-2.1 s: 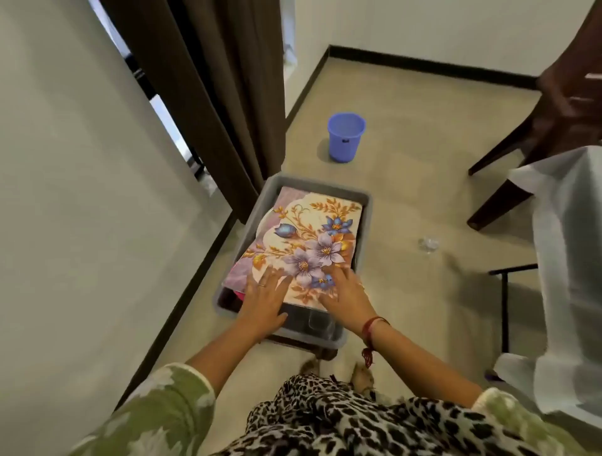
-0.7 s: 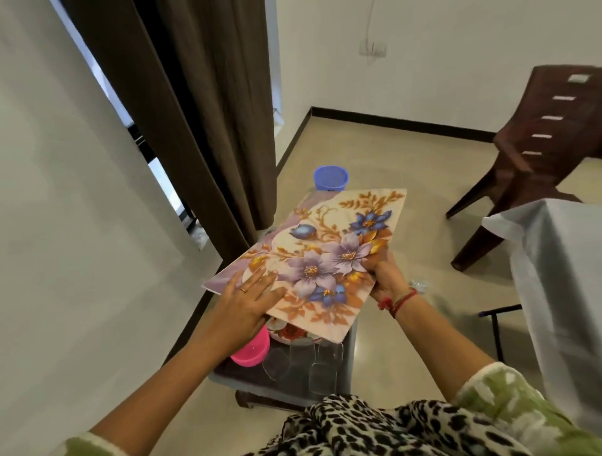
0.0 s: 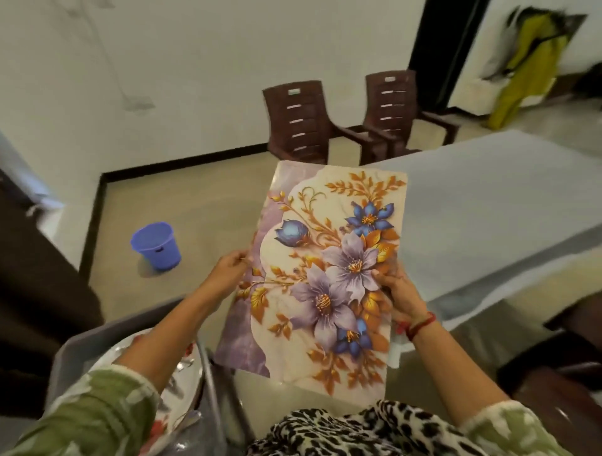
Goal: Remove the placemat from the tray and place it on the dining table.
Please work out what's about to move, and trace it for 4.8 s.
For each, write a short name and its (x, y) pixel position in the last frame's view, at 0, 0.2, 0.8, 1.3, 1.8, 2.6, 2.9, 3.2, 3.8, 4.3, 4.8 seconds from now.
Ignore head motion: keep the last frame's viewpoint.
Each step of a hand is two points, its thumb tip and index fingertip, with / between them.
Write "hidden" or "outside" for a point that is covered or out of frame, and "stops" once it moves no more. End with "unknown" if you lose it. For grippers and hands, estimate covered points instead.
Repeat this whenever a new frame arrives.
floral placemat: (318, 277) (381, 265) (431, 243) (420, 244) (470, 251) (501, 195) (519, 167) (502, 171) (470, 179) (466, 161) (453, 195)
floral placemat: hidden hidden hidden hidden (382, 253) (415, 255) (415, 242) (421, 213) (403, 244) (412, 244) (396, 262)
left hand: (249, 260)/(258, 259) (326, 232)/(338, 237) (394, 204)/(402, 205) (394, 211)/(396, 213) (397, 211)/(393, 210) (407, 236)/(396, 208) (402, 205)/(393, 207) (414, 221)/(419, 214) (404, 230)/(410, 220) (430, 245)/(425, 226) (412, 182)/(417, 189)
right hand: (366, 271)/(367, 250) (431, 270)/(433, 256) (471, 273)/(476, 270) (469, 268)/(467, 271) (529, 262)/(530, 262) (530, 228)/(529, 233) (538, 218)/(534, 223) unknown

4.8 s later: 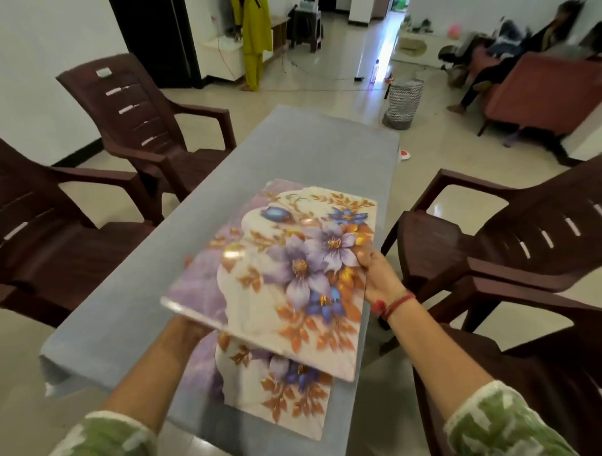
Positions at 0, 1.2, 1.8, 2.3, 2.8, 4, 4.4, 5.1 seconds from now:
floral placemat: (287, 268) (400, 318) (448, 249) (413, 183) (395, 186) (380, 196) (417, 292) outside
floral placemat: hidden (290, 246) (339, 261) (335, 211) (343, 209) (354, 154) stops
floral placemat: hidden hidden hidden hidden hidden (329, 228) (353, 374) outside
left hand: (225, 274)/(237, 276) (278, 292)/(286, 298) (297, 223)/(310, 231) (314, 174)/(317, 176) (370, 216)/(345, 202) (331, 163)/(339, 184) (361, 269)/(357, 274) outside
right hand: (354, 247)/(344, 239) (464, 329)/(473, 312) (461, 295)/(453, 277) (428, 207)/(423, 202) (405, 208)/(405, 200) (409, 212)/(408, 200) (461, 302)/(462, 290) outside

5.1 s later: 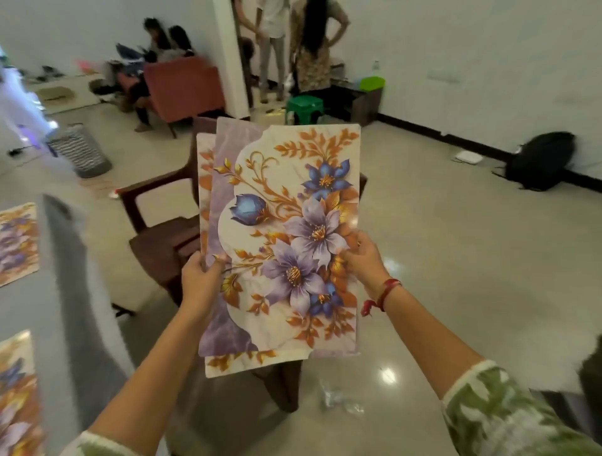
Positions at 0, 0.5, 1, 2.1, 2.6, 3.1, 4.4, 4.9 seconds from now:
floral placemat: (287, 240) (420, 181) (392, 133) (265, 96) (201, 88) (132, 101) outside outside
floral placemat: (246, 362) (385, 271) (392, 193) (291, 113) (233, 96) (168, 97) outside outside
left hand: (223, 253)/(224, 253) (379, 189)/(378, 192) (377, 129)/(375, 133) (257, 97)/(257, 99) (198, 87)/(198, 85) (130, 98)/(128, 98) outside unknown
right hand: (338, 253)/(338, 239) (458, 199)/(461, 189) (412, 140)/(414, 136) (272, 95)/(274, 92) (204, 91)/(205, 88) (131, 101)/(133, 99) outside outside

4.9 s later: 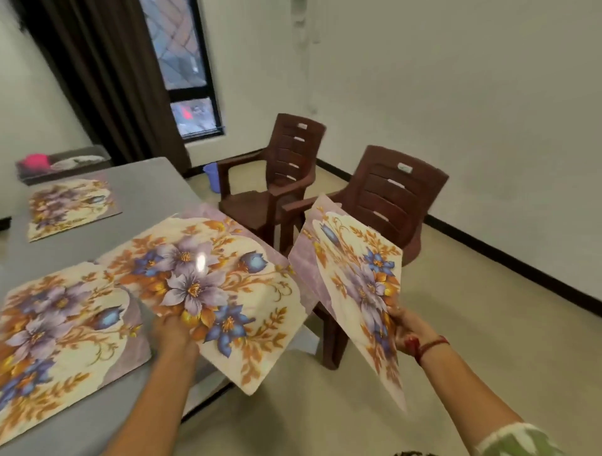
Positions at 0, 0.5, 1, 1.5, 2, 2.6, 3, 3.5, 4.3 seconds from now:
floral placemat: (356, 287) (287, 228) (247, 213) (237, 217) (235, 206) (248, 211) (348, 186) (425, 157) (417, 119)
floral placemat: (179, 333) (175, 280) (188, 273) (179, 282) (194, 290) (192, 285) (196, 280) stops
right hand: (380, 307)/(375, 304) (299, 239)/(304, 249) (262, 228)/(255, 229) (263, 221)/(257, 222) (261, 214)/(255, 214) (280, 211)/(272, 210) (378, 195)/(374, 193) (456, 177)/(450, 173) (436, 133)/(433, 133)

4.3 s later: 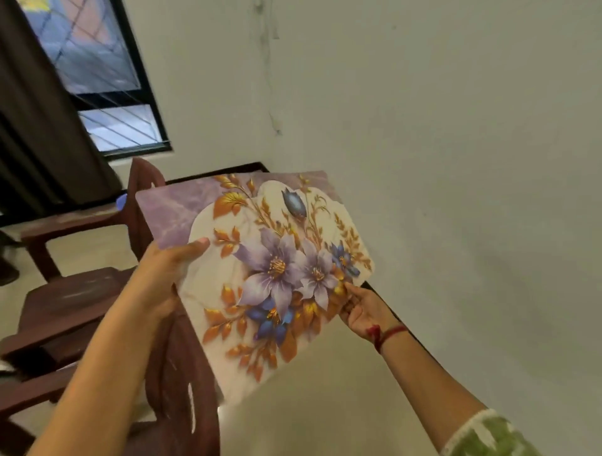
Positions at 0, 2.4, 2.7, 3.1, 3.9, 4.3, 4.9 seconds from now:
floral placemat: (263, 268) outside outside outside outside outside outside
left hand: (209, 240)/(212, 227) outside outside outside outside outside outside
right hand: (341, 285)/(335, 284) (23, 142)/(22, 158) outside outside outside outside outside

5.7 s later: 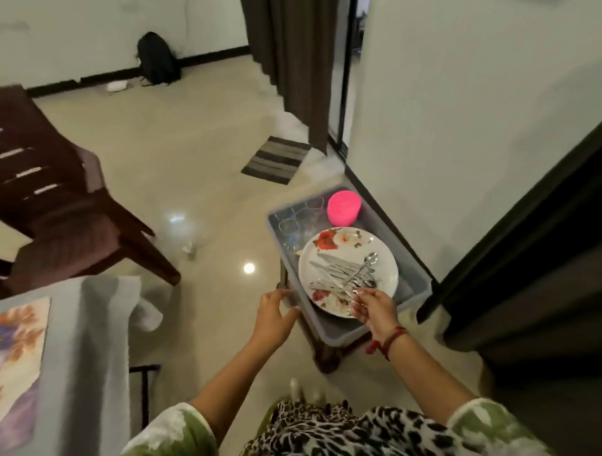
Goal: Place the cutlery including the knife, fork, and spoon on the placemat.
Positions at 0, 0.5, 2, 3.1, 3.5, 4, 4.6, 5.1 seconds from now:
steel table knife: hidden hidden hidden (355, 258) (337, 234) (334, 237) (337, 222) (350, 240)
steel table knife: hidden hidden hidden (366, 261) (354, 258) (354, 259) (342, 244) (355, 243)
left hand: (299, 306)/(291, 291) (315, 266)/(312, 252) (356, 283)/(360, 257) (335, 262)/(341, 256) (332, 235)/(336, 231) (330, 239)/(331, 237) (336, 226)/(332, 229) (342, 242)/(340, 243)
right hand: (359, 294)/(355, 290) (361, 292)/(360, 289) (354, 290)/(360, 288) (374, 275)/(370, 277) (349, 257)/(347, 252) (344, 256)/(343, 251) (347, 246)/(345, 248) (360, 246)/(351, 246)

